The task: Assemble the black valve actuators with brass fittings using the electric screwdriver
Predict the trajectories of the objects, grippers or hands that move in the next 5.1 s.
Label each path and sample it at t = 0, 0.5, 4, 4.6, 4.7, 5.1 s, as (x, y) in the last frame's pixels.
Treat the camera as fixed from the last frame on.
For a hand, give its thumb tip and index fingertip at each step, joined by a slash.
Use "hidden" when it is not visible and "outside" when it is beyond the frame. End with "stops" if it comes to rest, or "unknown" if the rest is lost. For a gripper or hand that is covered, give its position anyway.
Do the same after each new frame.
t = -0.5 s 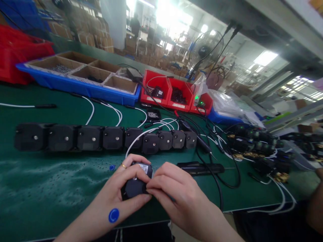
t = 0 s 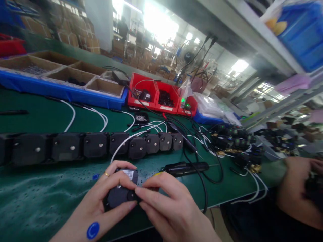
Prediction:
round blue knob: (93, 231) hidden (111, 220) (108, 226) (107, 228) (104, 236)
black electric screwdriver with red cord sleeve: (188, 143) (181, 133) hidden (195, 155) stops
small black round cap: (131, 196) hidden hidden (136, 190) stops
left hand: (132, 197)/(129, 192) (131, 190)/(126, 186) (141, 198)/(138, 185) (136, 193)/(134, 187) stops
right hand: (152, 192)/(143, 187) (176, 133)/(178, 130) unknown

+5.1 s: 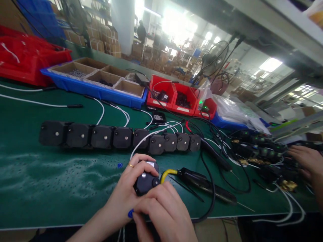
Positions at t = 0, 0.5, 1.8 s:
black valve actuator with white label and brass fitting: (146, 178) (145, 178) (148, 184)
round blue knob: (131, 214) (155, 197) (158, 187)
left hand: (154, 185)/(154, 180) (155, 185)/(153, 178) (155, 185)/(157, 173)
right hand: (143, 206)/(136, 214) (166, 193)/(163, 204) (164, 184)/(164, 187)

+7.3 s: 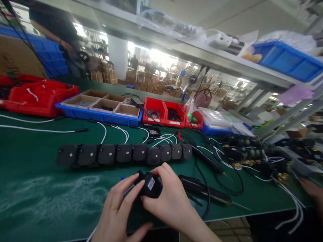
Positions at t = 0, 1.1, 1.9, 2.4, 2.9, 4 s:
black valve actuator with white label and brass fitting: (150, 186) (141, 202) (139, 198) (141, 200) (140, 199) (140, 189)
round blue knob: hidden (149, 211) (148, 205) (150, 207) (149, 207) (148, 193)
black tweezers: (193, 198) (193, 198) (193, 198) (193, 198) (193, 198) (183, 191)
right hand: (146, 196)/(147, 183) (144, 218)/(150, 187) (141, 213)/(148, 183) (147, 216)/(148, 185) (146, 217)/(148, 185) (183, 191)/(178, 174)

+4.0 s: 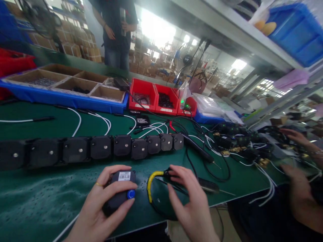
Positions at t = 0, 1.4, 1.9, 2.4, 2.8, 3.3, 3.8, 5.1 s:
black valve actuator with white label and brass fitting: (121, 190) hidden hidden (126, 192) stops
round blue knob: (131, 194) hidden hidden (137, 194) stops
black tweezers: (172, 184) hidden hidden hidden (158, 198) (158, 196) (151, 195) (158, 190)

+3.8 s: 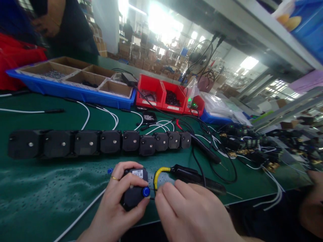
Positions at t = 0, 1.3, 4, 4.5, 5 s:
black electric screwdriver with red cord sleeve: (206, 150) (206, 150) hidden hidden (216, 178)
black tweezers: (157, 191) (164, 187) hidden hidden hidden
right hand: (167, 194)/(162, 210) (161, 189)/(159, 195) unknown

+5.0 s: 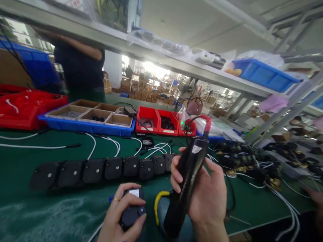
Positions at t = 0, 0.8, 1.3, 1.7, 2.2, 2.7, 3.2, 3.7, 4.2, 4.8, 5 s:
black valve actuator with white label and brass fitting: hidden (135, 211) (139, 212) (138, 213) (134, 210) (133, 213) (131, 211) (123, 208) outside (135, 225) (136, 223)
round blue knob: hidden outside outside outside outside outside outside (99, 233) outside outside outside
black electric screwdriver with red cord sleeve: (186, 185) (209, 191) (211, 185) (212, 152) (193, 158) (200, 175) (200, 175) (200, 175) (200, 175) (200, 175) hidden
black electric screwdriver with yellow cord sleeve: (200, 205) (200, 205) (200, 205) (200, 205) (200, 205) (200, 205) (200, 205) (200, 205) (200, 205) (198, 204) (206, 190)
small black round cap: hidden (143, 212) (146, 213) (145, 214) (148, 205) (151, 198) (154, 191) (151, 192) stops
right hand: (204, 154)/(181, 153) (217, 182)/(182, 186) (237, 184)/(176, 191) (207, 145)/(199, 152) (184, 157)/(190, 158) (160, 190)/(155, 183) (153, 198)/(148, 195) (146, 213)/(140, 195) outside/(136, 238) (200, 207)/(188, 194) (199, 191)/(192, 169)

